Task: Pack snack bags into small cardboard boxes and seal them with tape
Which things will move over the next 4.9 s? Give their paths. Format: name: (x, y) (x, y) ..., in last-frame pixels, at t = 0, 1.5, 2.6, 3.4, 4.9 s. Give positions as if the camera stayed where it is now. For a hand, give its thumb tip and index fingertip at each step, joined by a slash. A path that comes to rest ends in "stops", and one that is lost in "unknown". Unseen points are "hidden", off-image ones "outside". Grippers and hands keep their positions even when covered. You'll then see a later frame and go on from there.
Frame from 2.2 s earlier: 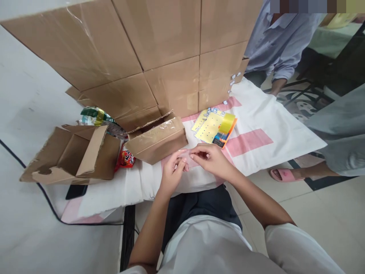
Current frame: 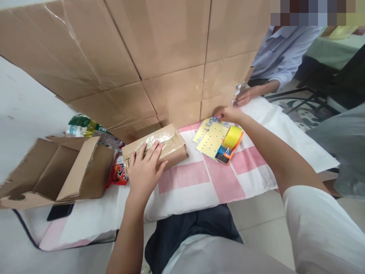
small white label sticker: hidden (217, 118) (219, 118) (224, 117) (254, 106)
left hand: (165, 160)/(163, 143) (222, 122)/(219, 122) (218, 120)/(217, 123) (221, 119)/(223, 118) (221, 123)/(221, 122)
right hand: (219, 120)/(215, 119) (218, 117)/(219, 116) (223, 120)/(222, 118) (225, 116)/(225, 117) (252, 102)/(255, 102)

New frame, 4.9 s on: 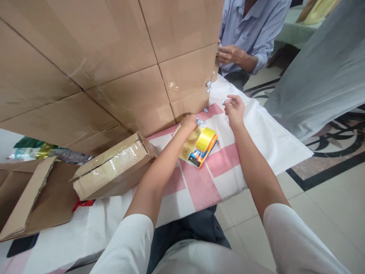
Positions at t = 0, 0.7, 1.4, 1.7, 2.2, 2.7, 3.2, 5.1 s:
small cardboard box: (114, 167) (121, 165) (114, 172) (111, 173) (108, 177) (108, 177) (102, 189) (232, 84)
small white label sticker: (226, 102) (157, 140) (152, 159) (152, 166) hidden hidden hidden hidden
left hand: (198, 123)/(197, 122) (142, 168)/(126, 141) (135, 180)/(126, 151) (135, 179)/(128, 152) (134, 178)/(127, 151) (133, 178)/(127, 151) (129, 194)/(127, 163) (149, 185)/(150, 173)
right hand: (223, 99)/(227, 97) (165, 139)/(160, 144) (155, 160)/(153, 159) (157, 170)/(148, 169) (158, 173)/(149, 156) (156, 178)/(149, 157) (146, 197)/(149, 150) (227, 99)/(237, 89)

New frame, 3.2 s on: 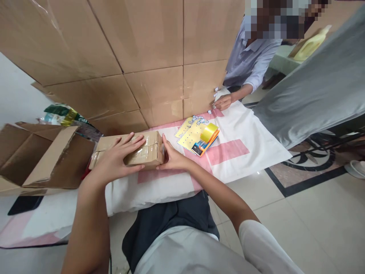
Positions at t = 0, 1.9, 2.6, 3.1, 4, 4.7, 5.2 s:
small cardboard box: (128, 151) (233, 95) stops
left hand: (144, 164)/(145, 140) (155, 166)/(158, 155) (156, 165)/(158, 158) (155, 165)/(157, 159) (155, 164)/(156, 160) stops
right hand: (156, 171)/(162, 133) (229, 104)/(238, 99) (216, 102)/(214, 103) (202, 114)/(205, 114) (199, 123)/(203, 121) (215, 96)/(213, 96) (218, 92)/(221, 90)

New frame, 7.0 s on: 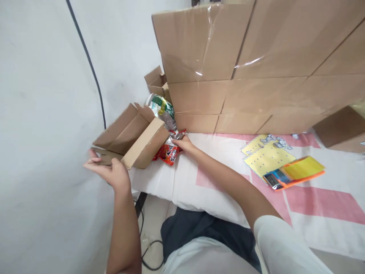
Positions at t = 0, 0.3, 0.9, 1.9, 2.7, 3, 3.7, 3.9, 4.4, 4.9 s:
small cardboard box: (132, 139) (137, 155) (205, 168) (206, 169) (205, 162) (205, 163) (204, 157) (205, 158) (201, 158) (201, 158)
orange tape dispenser with yellow roll: (295, 173) (295, 173) (295, 173) (295, 173) (295, 173) (295, 173) (294, 172) (289, 172) (275, 181) (274, 181)
red snack bag: (170, 149) (209, 134) (208, 163) (208, 163) (208, 163) hidden hidden hidden hidden hidden
left hand: (121, 159)/(116, 155) (111, 175)/(97, 177) (174, 167)/(167, 159) (175, 214)/(182, 169) (186, 163)/(178, 137) (195, 174)/(195, 160) (203, 170)/(206, 151) (203, 166)/(206, 149) (263, 192)/(260, 194) (270, 196)/(262, 197)
right hand: (167, 142)/(173, 140) (209, 137)/(215, 129) (223, 150)/(212, 142) (247, 169)/(227, 159) (232, 165)/(240, 140) (232, 160)/(233, 140) (296, 170)/(289, 169) (290, 168)/(282, 164) (287, 182)/(275, 189) (285, 181)/(274, 189)

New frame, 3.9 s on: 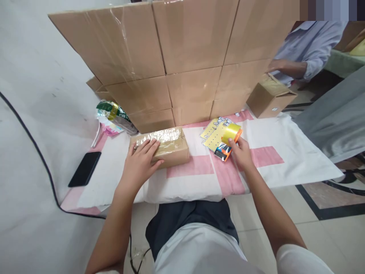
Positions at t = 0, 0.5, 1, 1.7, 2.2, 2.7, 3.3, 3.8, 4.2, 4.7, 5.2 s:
orange tape dispenser with yellow roll: (229, 142) (212, 150) (215, 150) (222, 150) (221, 152) (223, 152) (215, 162) (217, 165) (240, 141) (234, 140) (234, 140)
strip of clear tape: hidden hidden hidden (212, 176) (206, 183) (208, 188) (207, 183) (205, 183) (194, 179) (190, 173) (212, 156)
left hand: (161, 157)/(161, 141) (209, 162)/(210, 165) (213, 163)/(211, 167) (215, 175)/(210, 179) (211, 177)/(206, 181) (212, 180)/(208, 185) (209, 178)/(207, 185) (210, 177)/(206, 182) (198, 172)/(196, 178) (190, 170)/(192, 170) (171, 167)/(169, 159)
right hand: (229, 138)/(226, 137) (219, 149)/(218, 157) (221, 149)/(219, 157) (237, 138)/(228, 146) (237, 143)/(231, 154) (238, 142)/(228, 151) (221, 150)/(222, 154) (221, 152)/(220, 158) (255, 132)/(242, 136) (240, 148)/(239, 147) (212, 152)/(214, 158)

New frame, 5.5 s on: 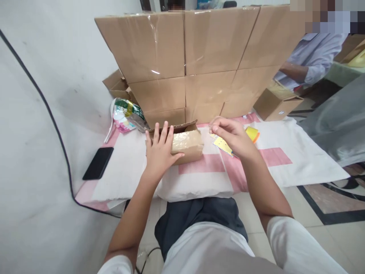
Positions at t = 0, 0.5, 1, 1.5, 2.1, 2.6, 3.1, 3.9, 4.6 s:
strip of clear tape: (209, 133) (183, 133) (183, 136) (182, 133) (180, 137) hidden hidden (185, 132) (185, 132)
left hand: (182, 150)/(173, 127) (179, 153)/(173, 134) (179, 154)/(179, 138) (180, 153)/(179, 137) (180, 153)/(179, 139) (180, 154)/(179, 142) (179, 153)/(178, 140) (180, 153)/(180, 138) (178, 151)/(184, 141)
right hand: (212, 126)/(213, 135) (183, 127)/(185, 132) (183, 130)/(185, 135) (183, 124)/(187, 129) (177, 130)/(181, 134) (176, 136)/(169, 130) (178, 141)/(171, 135) (226, 116)/(221, 116) (238, 125)/(235, 126)

